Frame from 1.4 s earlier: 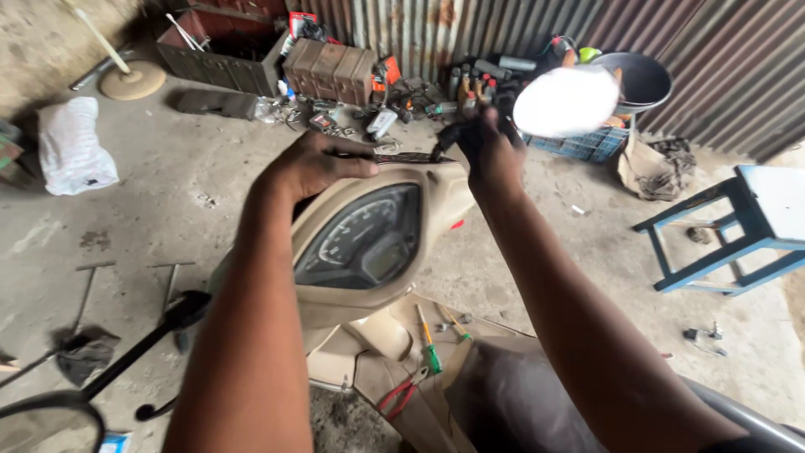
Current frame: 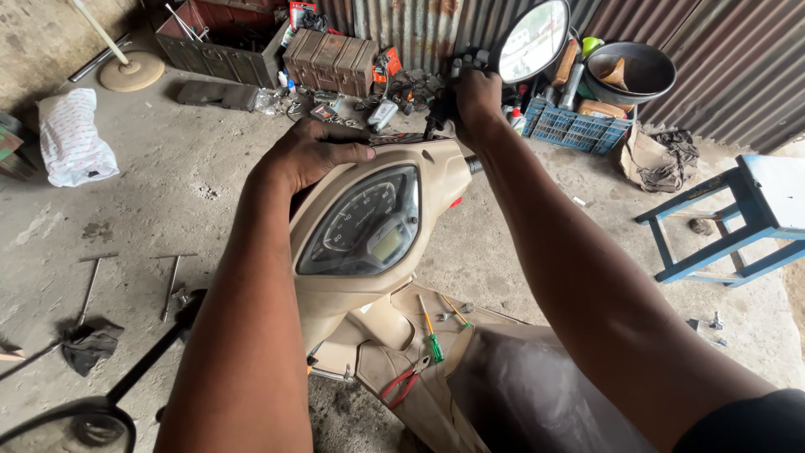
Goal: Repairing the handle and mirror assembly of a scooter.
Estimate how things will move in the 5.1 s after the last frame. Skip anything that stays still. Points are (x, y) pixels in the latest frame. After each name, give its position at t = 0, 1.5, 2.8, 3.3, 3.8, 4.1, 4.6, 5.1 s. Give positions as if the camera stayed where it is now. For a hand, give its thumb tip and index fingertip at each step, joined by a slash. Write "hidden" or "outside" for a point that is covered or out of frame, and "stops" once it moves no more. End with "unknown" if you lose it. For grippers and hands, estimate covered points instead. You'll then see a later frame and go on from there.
beige scooter: (367, 271) (365, 263) (363, 270) (361, 262) (366, 268) (355, 288) (328, 299) (323, 296)
black oval rear-view mirror: (533, 40) (535, 44) (539, 50) (534, 50) (550, 50) (534, 62) stops
black oval rear-view mirror: (69, 430) outside outside outside outside outside outside outside
left hand: (372, 160)/(369, 141) (49, 298)/(123, 295) (181, 257)/(211, 255) (157, 261)/(158, 249) (179, 258)/(187, 251) (166, 260)/(176, 253) (145, 255)/(155, 254) (193, 263)/(194, 268)
right hand: (464, 73)/(458, 71) (466, 70)/(455, 74) (444, 84)/(426, 103) (440, 78)/(422, 101) (453, 80)/(423, 100) (325, 218)/(320, 143) (230, 293)/(202, 247) (233, 291)/(210, 250)

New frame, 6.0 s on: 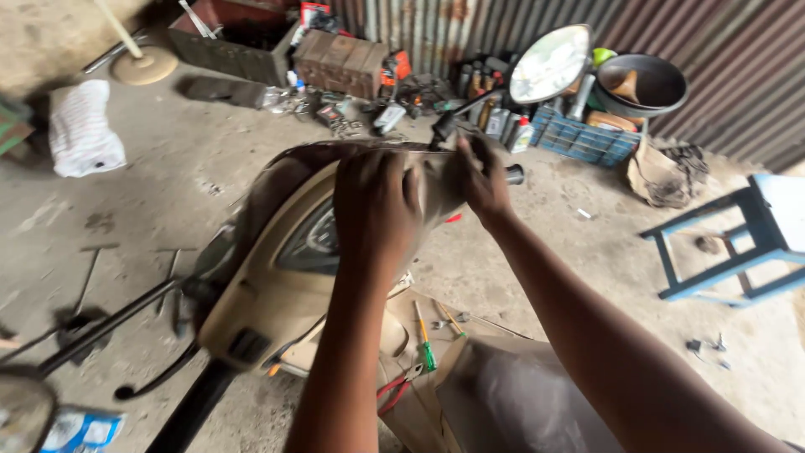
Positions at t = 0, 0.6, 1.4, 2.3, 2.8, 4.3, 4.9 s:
beige scooter: (314, 292) (399, 271) (402, 270) (403, 265) (331, 296) (360, 280) (384, 279)
black oval rear-view mirror: (550, 65) (560, 56) (555, 58) (553, 66) (570, 64) stops
left hand: (416, 172)/(401, 167) (430, 136)/(433, 115) (450, 104)/(448, 105) (440, 97)/(440, 113) (456, 193)/(446, 146) (237, 373)/(205, 351) (262, 370)/(203, 340)
right hand: (467, 141)/(471, 139) (453, 114)/(443, 128) (440, 121)/(437, 129) (420, 155)/(416, 146) (481, 241)/(497, 199) (514, 316)/(526, 275) (486, 193)/(467, 156)

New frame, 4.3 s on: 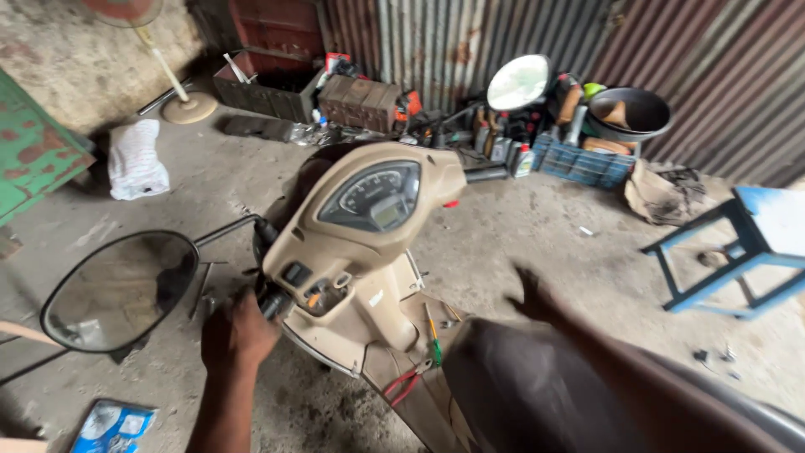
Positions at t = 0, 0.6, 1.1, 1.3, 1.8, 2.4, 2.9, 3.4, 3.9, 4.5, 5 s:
beige scooter: (371, 249) (391, 261) (391, 258) (388, 265) (388, 256) (375, 248) stops
left hand: (276, 315)/(251, 300) (296, 309)/(252, 287) (291, 310)/(246, 272) (287, 314)/(254, 287) (283, 309)/(248, 287) (285, 309)/(243, 298) (284, 311)/(236, 294) (296, 305)/(238, 293) (292, 306)/(236, 290) (291, 306)/(238, 293) (293, 304)/(247, 297)
right hand: (504, 293)/(513, 259) (474, 187)/(458, 159) (463, 237)/(472, 213) (410, 246)/(411, 229) (428, 236)/(429, 228) (449, 209)/(444, 158) (446, 214)/(446, 153) (446, 215)/(447, 159) (448, 212)/(451, 154) (448, 210)/(458, 156) (448, 208)/(459, 160)

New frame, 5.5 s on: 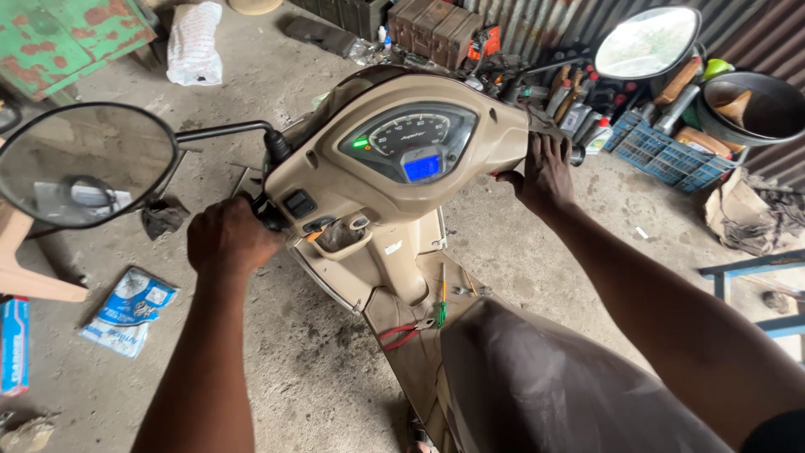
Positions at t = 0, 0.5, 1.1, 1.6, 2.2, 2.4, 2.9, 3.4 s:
beige scooter: (402, 199) (418, 202) (421, 201) (401, 191) (381, 248) stops
red-handled pliers: (405, 332) (405, 332) (405, 332) (405, 332) (405, 332) (393, 343) (436, 311) (438, 317)
green-handled yellow screwdriver: (441, 298) (441, 298) (441, 298) (441, 298) (441, 298) (441, 298) (441, 298) (487, 298)
green-handled yellow screwdriver: (469, 283) (469, 283) (469, 283) (469, 283) (469, 283) (469, 283) (469, 283) (496, 276)
left hand: (287, 236)/(248, 218) (295, 235)/(253, 202) (296, 233)/(260, 203) (283, 231)/(261, 210) (409, 360)/(403, 353) (418, 359)/(407, 336) (444, 323)/(428, 322) (467, 324)/(467, 308)
right hand: (494, 179)/(529, 132) (532, 170)/(531, 148) (532, 158)/(541, 142) (505, 271)/(517, 238) (512, 305)/(510, 319) (523, 309)/(523, 328) (529, 318)/(529, 334) (518, 325)/(519, 332)

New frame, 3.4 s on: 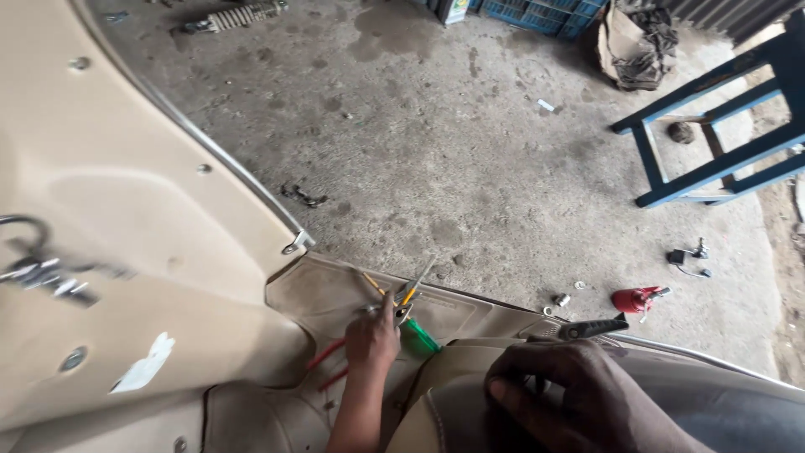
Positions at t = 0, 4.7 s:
beige scooter: (214, 340) (61, 215)

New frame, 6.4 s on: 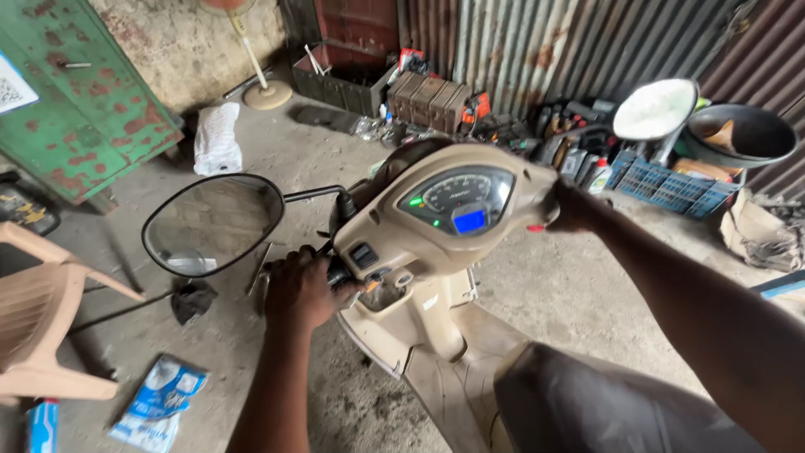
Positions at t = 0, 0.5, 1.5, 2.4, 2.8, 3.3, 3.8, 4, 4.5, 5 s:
beige scooter: (443, 254) (445, 258) (450, 260) (442, 258) (442, 262) (448, 267) stops
left hand: (366, 288)/(322, 264) (368, 292)/(323, 262) (339, 292)/(319, 275) (331, 270)/(317, 213) (321, 243)/(316, 197) (321, 241)/(311, 217) (319, 245)/(310, 216) (325, 243)/(314, 217) (321, 249)/(312, 222) (326, 251)/(311, 223)
right hand: (539, 232)/(546, 172) (539, 249)/(553, 211) (557, 247)/(563, 199) (555, 270)/(568, 214) (560, 295)/(574, 249) (560, 293)/(568, 262) (565, 283)/(567, 271) (570, 293)/(566, 284) (566, 293)/(563, 280) (565, 278)/(570, 278)

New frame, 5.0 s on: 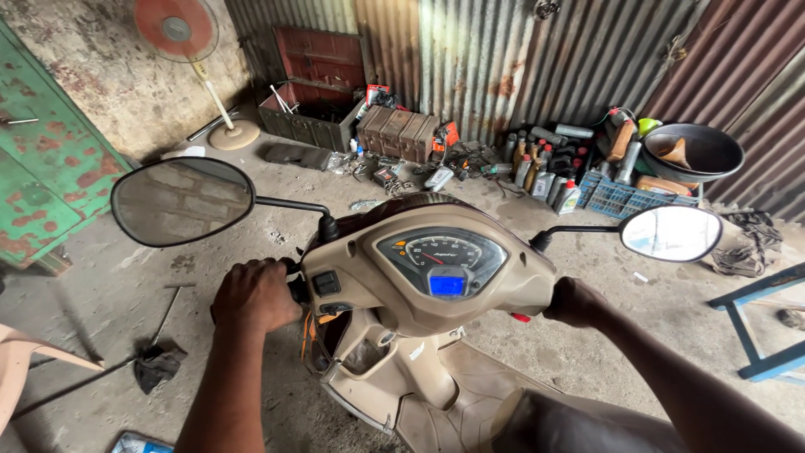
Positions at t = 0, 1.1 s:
right hand: (550, 306)/(554, 306) (558, 327)/(549, 308)

